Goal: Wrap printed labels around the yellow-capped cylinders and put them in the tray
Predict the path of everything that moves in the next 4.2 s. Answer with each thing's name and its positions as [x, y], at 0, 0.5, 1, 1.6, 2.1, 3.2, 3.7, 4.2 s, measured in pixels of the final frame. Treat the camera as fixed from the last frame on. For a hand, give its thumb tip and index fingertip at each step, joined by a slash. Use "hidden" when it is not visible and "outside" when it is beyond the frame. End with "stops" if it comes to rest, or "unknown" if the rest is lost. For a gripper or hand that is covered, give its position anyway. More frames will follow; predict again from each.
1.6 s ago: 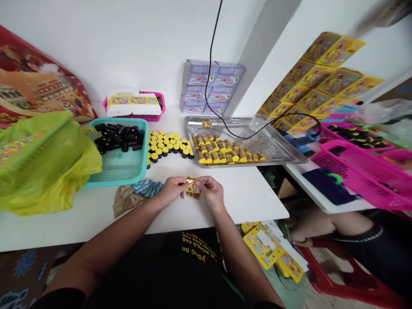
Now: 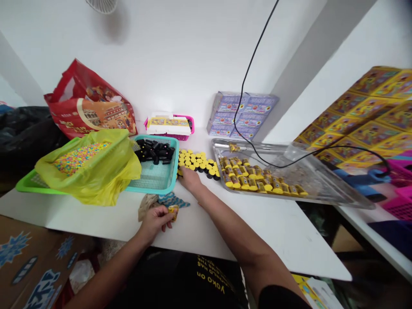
yellow-capped black cylinder: [180, 173] [215, 203] [251, 218] [270, 225] [267, 222] [259, 222] [256, 220] [255, 218]
yellow printed label: [173, 211] [202, 210] [234, 216] [248, 221] [247, 219] [243, 224] [244, 220] [241, 217]
left hand: [175, 212]/[169, 220] [201, 213]/[194, 215] [238, 221]/[233, 216] [259, 228]/[246, 221] [255, 229]/[243, 221] [254, 217]/[246, 223] [253, 213]/[244, 218] [249, 212]/[241, 218]
right hand: [179, 177]/[180, 170] [218, 200]/[214, 196] [250, 215]/[250, 211] [260, 221]/[266, 221] [259, 219]/[261, 219] [261, 215]/[263, 221] [260, 215]/[259, 220] [253, 217]/[258, 216]

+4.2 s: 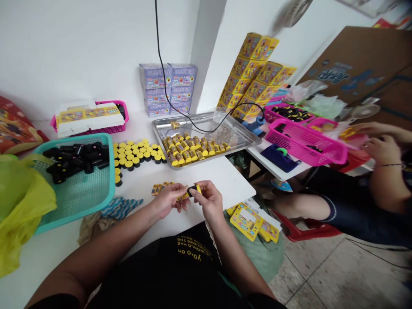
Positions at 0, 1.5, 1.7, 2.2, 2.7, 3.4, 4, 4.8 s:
yellow-capped black cylinder: [194, 190] [196, 196] [195, 193] [192, 196] [186, 194] [184, 192] [187, 189] [185, 189]
yellow printed label: [185, 194] [187, 196] [188, 197] [186, 196] [185, 188] stops
left hand: [188, 187]/[186, 194] [193, 191]/[189, 194] [190, 192]/[186, 191] [190, 193]/[188, 189] [186, 185]/[187, 185] stops
right hand: [191, 190]/[196, 187] [190, 202]/[188, 188] [194, 199]/[191, 186] [182, 203]/[187, 189] [181, 199]/[188, 186] [183, 196]/[184, 186] [188, 196]/[190, 184] [188, 196]/[190, 185]

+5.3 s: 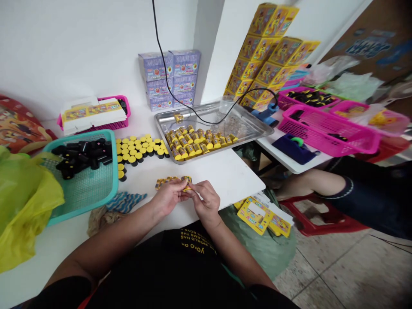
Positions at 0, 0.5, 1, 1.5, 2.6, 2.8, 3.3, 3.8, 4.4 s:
yellow-capped black cylinder: [187, 185] [186, 185] [194, 178] [223, 143] hidden hidden hidden hidden hidden
yellow printed label: [187, 182] [184, 183] [193, 176] [223, 141] hidden hidden hidden hidden hidden
yellow-capped black cylinder: hidden hidden hidden hidden hidden hidden [157, 152] [160, 158] [157, 175]
yellow printed label: hidden hidden hidden hidden [172, 180] [171, 178] [153, 177] [152, 176] [154, 180]
left hand: [189, 180]/[186, 183] [189, 181]/[188, 177] [187, 179]/[185, 176] [173, 167]/[169, 173] [173, 180]/[171, 180] [173, 180]/[169, 182] [157, 177]/[149, 183] [156, 177]/[146, 181] [157, 181]/[151, 182]
right hand: [190, 190]/[188, 185] [187, 194]/[188, 183] [195, 181]/[196, 173] [222, 142]/[224, 142] [177, 183]/[176, 178] [175, 181]/[176, 176] [161, 156]/[159, 155] [163, 159]/[160, 158] [158, 178]/[162, 172]

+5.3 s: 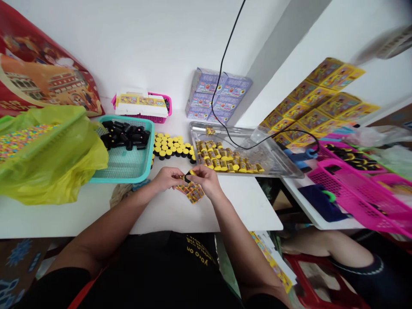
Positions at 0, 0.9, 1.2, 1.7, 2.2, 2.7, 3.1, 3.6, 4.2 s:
yellow-capped black cylinder: [189, 176] [192, 179] [191, 181] [190, 180] [185, 176] [187, 177] [190, 179] [237, 158] hidden
yellow printed label: [181, 178] [187, 182] [184, 185] [188, 179] [185, 173] [187, 174] [189, 177] [238, 156] hidden
left hand: [188, 183]/[184, 180] [192, 183]/[186, 183] [190, 178]/[188, 182] [188, 172]/[188, 179] [185, 170]/[187, 174] [188, 173]/[188, 178] [189, 174]/[188, 175] [188, 182]/[184, 185] [191, 195]/[188, 195]
right hand: [187, 176]/[193, 175] [193, 181]/[192, 177] [188, 184]/[187, 176] [189, 185]/[191, 176] [187, 182]/[186, 173] [190, 183]/[187, 177] [187, 184]/[190, 181] [239, 156]/[242, 155] [197, 195]/[201, 196]

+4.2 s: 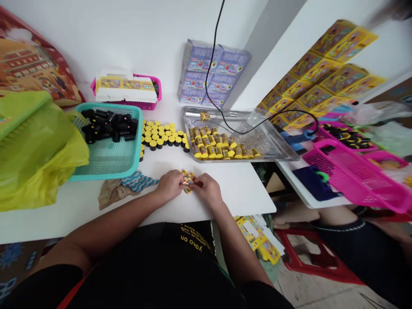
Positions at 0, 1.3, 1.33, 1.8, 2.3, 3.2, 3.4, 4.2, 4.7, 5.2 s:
yellow-capped black cylinder: hidden hidden hidden [181, 139] [178, 144] [187, 176] [193, 181] [186, 187] [202, 186] [196, 184]
yellow printed label: [187, 179] [182, 172] [181, 171] [176, 168] [175, 170] [179, 174] [184, 173] [187, 177] stops
left hand: [185, 185]/[181, 185] [183, 173]/[177, 178] [183, 173]/[176, 177] [180, 172]/[169, 173] [179, 173]/[170, 173] [181, 176]/[177, 175] [182, 175]/[176, 175] [187, 180]/[183, 180] [188, 186]/[181, 183] [189, 190]/[184, 185]
right hand: [191, 184]/[195, 185] [198, 167]/[200, 166] [197, 164]/[199, 163] [183, 150]/[181, 149] [182, 152]/[178, 151] [186, 170]/[186, 172] [191, 175]/[190, 172] [184, 185]/[184, 184] [202, 182]/[201, 177] [193, 180]/[195, 180]

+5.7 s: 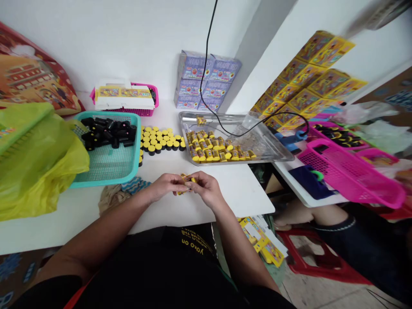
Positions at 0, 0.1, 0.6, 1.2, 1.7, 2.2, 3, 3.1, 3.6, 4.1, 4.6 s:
yellow-capped black cylinder: [191, 182] [188, 181] [187, 181] [190, 183] [187, 181] [180, 177] stops
left hand: [188, 188]/[186, 188] [188, 188]/[187, 187] [188, 186]/[186, 184] [187, 182]/[186, 183] [182, 171]/[186, 179] [179, 171]/[182, 174] [182, 171]/[185, 177] [182, 170]/[184, 177] [182, 169]/[183, 174] [184, 173]/[186, 177] [184, 175]/[185, 177]
right hand: [187, 183]/[189, 180] [187, 181]/[187, 180] [189, 181]/[182, 177] [191, 189]/[187, 177] [186, 185]/[187, 176] [180, 185]/[180, 176] [183, 186]/[183, 178] [184, 186]/[183, 179] [183, 185]/[181, 178] [187, 183]/[186, 174] [185, 185]/[184, 177]

